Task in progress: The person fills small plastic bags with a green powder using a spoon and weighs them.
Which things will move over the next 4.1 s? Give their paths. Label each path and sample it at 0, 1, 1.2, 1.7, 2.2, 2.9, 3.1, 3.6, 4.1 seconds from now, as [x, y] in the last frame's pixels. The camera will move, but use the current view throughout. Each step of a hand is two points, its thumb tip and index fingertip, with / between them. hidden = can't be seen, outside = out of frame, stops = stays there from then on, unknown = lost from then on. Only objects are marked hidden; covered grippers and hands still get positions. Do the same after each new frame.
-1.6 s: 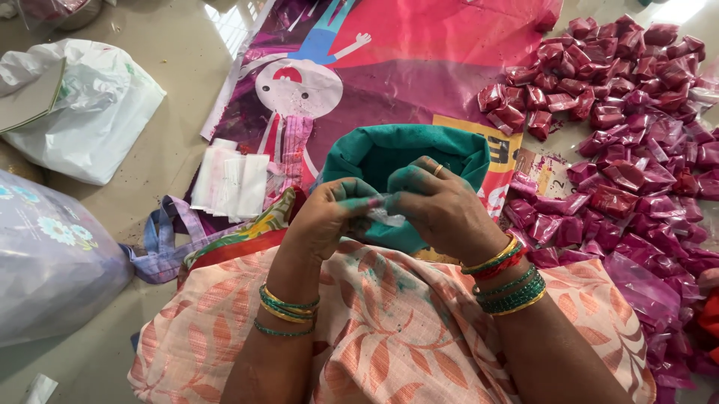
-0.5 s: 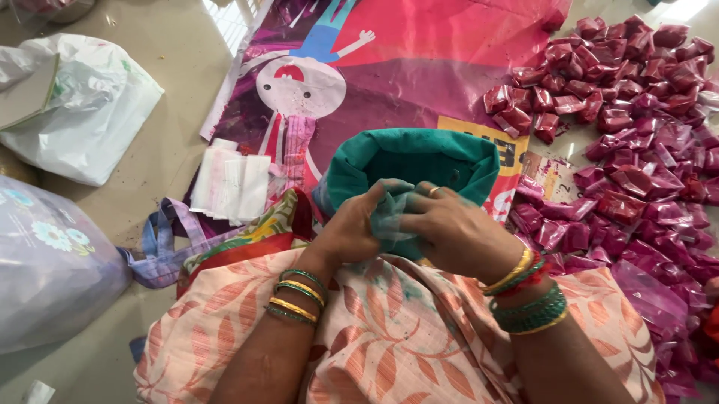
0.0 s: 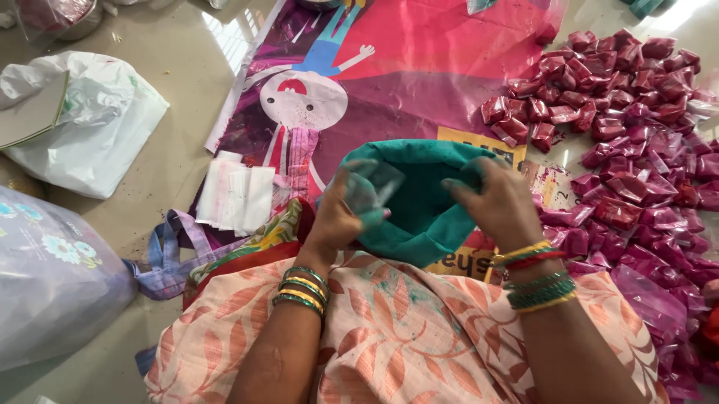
small metal spoon: hidden [440, 181] [419, 197] [420, 188] [449, 174] [400, 200] [451, 160] [416, 198] [418, 178]
left hand: [390, 221]/[379, 170] [384, 207]/[362, 154] [385, 210]/[361, 157] [380, 202]/[348, 152] [381, 213]/[354, 157] [384, 217]/[361, 162] [382, 215]/[355, 160] [380, 211]/[352, 158] [379, 207]/[346, 158]
right hand: [447, 186]/[468, 177] [441, 179]/[450, 180] [423, 186]/[433, 194] [436, 178]/[439, 184] [490, 161]/[490, 167] [401, 222]/[403, 215] [475, 160]/[471, 164] [420, 184]/[426, 193] [433, 171]/[437, 174]

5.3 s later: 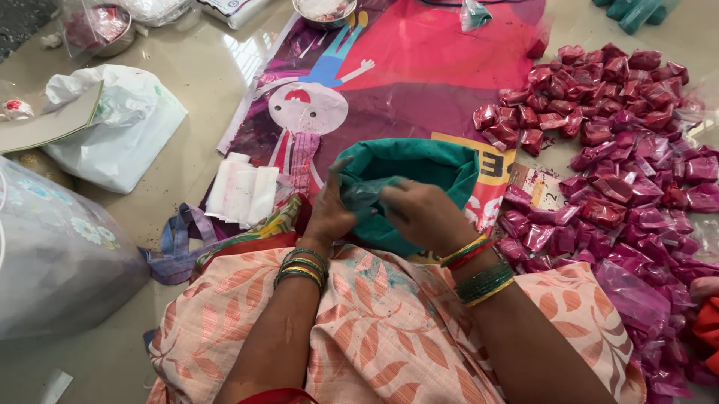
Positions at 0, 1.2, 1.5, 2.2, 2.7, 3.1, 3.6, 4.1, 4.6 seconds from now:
small metal spoon: [383, 196] [394, 199] [409, 180] [435, 166] [390, 190] [398, 183] [414, 191] [400, 188] [430, 176]
right hand: [390, 204]/[394, 197] [399, 187]/[403, 188] [420, 174]/[424, 176] [469, 150]/[472, 154] [398, 200]/[396, 192] [407, 191]/[411, 188] [427, 175]/[431, 175] [408, 180]/[409, 181] [458, 165]/[455, 164]

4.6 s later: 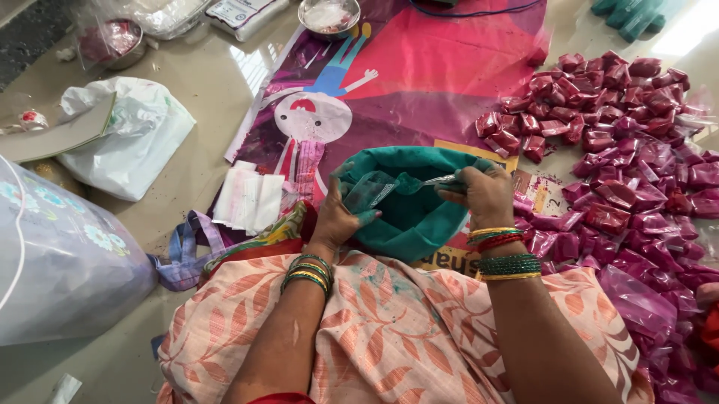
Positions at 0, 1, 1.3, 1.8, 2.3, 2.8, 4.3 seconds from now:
small metal spoon: [434, 182] [407, 187] [388, 200] [418, 197] [399, 208] [440, 179] [428, 167]
right hand: [461, 171]/[458, 170] [414, 182]/[416, 185] [396, 215]/[397, 210] [436, 176]/[439, 181] [402, 202]/[403, 200] [466, 168]/[465, 168] [434, 179]/[440, 177]

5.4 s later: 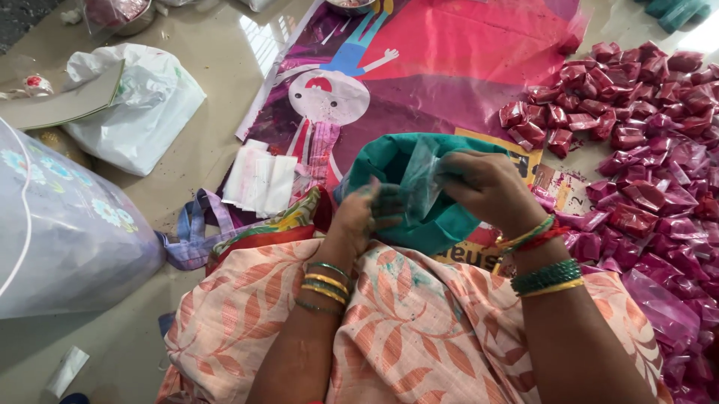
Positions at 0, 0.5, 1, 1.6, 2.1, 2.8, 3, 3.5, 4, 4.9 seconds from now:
small clear plastic bag: [420, 183] [422, 183] [426, 175] [415, 200] [400, 176] [371, 167] [340, 165] [370, 175] [369, 179] [383, 188]
small metal spoon: hidden hidden hidden hidden hidden hidden [458, 173] [425, 198] [456, 175] [410, 187]
left hand: [370, 176]/[394, 186] [397, 194]/[399, 190] [385, 188]/[386, 188] [411, 218]/[420, 191] [377, 179]/[407, 180] [350, 173]/[379, 163] [358, 188]/[352, 164] [378, 206]/[375, 174] [380, 213]/[375, 173] [386, 215]/[384, 177]
right hand: [439, 184]/[441, 174] [447, 191]/[442, 173] [457, 177]/[451, 162] [424, 192]/[414, 180] [483, 138]/[477, 132] [447, 188]/[453, 180] [452, 174]/[459, 165] [423, 192]/[428, 191] [483, 158]/[483, 158] [418, 203]/[420, 194]

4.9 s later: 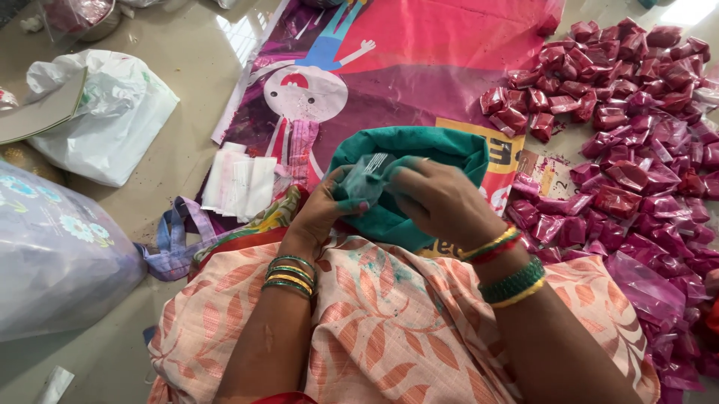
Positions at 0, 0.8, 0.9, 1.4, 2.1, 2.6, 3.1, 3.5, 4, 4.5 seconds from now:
small clear plastic bag: [365, 182] [358, 174] [377, 189] [438, 79] outside outside hidden hidden hidden hidden
small clear plastic bag: hidden hidden hidden hidden hidden hidden hidden [330, 165] [407, 180] [404, 159]
left hand: [368, 209]/[365, 171] [333, 178]/[356, 161] [355, 191]/[370, 178] [354, 185]/[375, 177] [362, 202]/[388, 202] [286, 172]/[284, 167] [248, 192]/[247, 197] [323, 174]/[323, 168] [398, 196]/[396, 191] [394, 178]/[397, 166]
right hand: [397, 196]/[397, 186] [428, 190]/[443, 151] [395, 205]/[411, 135] [451, 80]/[462, 70] outside [453, 148]/[445, 141] [453, 159]/[445, 151] [415, 162]/[415, 149] [418, 165]/[425, 165] [406, 176]/[420, 169]

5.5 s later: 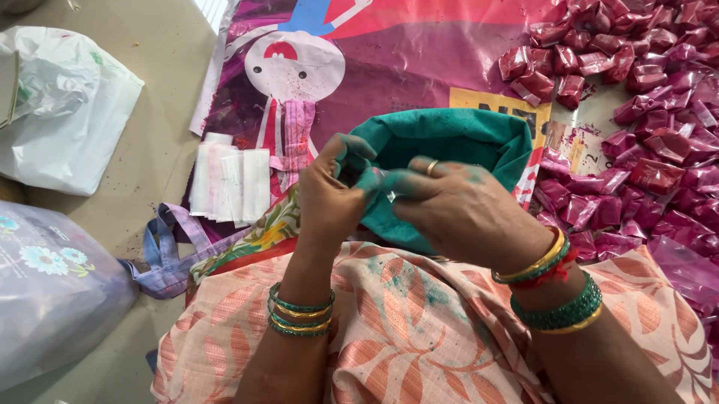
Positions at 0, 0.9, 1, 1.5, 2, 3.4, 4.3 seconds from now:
small clear plastic bag: [382, 182] [412, 190] [398, 187] [400, 200] [383, 183] [344, 169] [360, 175]
small metal spoon: hidden hidden hidden hidden hidden [417, 177] [437, 161]
left hand: [377, 173]/[370, 158] [405, 197]/[396, 171] [412, 213]/[405, 151] [402, 213]/[401, 168] [386, 207]/[378, 160] [364, 184]/[333, 146] [372, 197]/[349, 156]
right hand: [415, 217]/[405, 217] [426, 217]/[420, 217] [426, 216]/[404, 216] [440, 230]/[421, 223] [465, 156]/[469, 144] [414, 166]/[421, 172] [467, 150]/[467, 153]

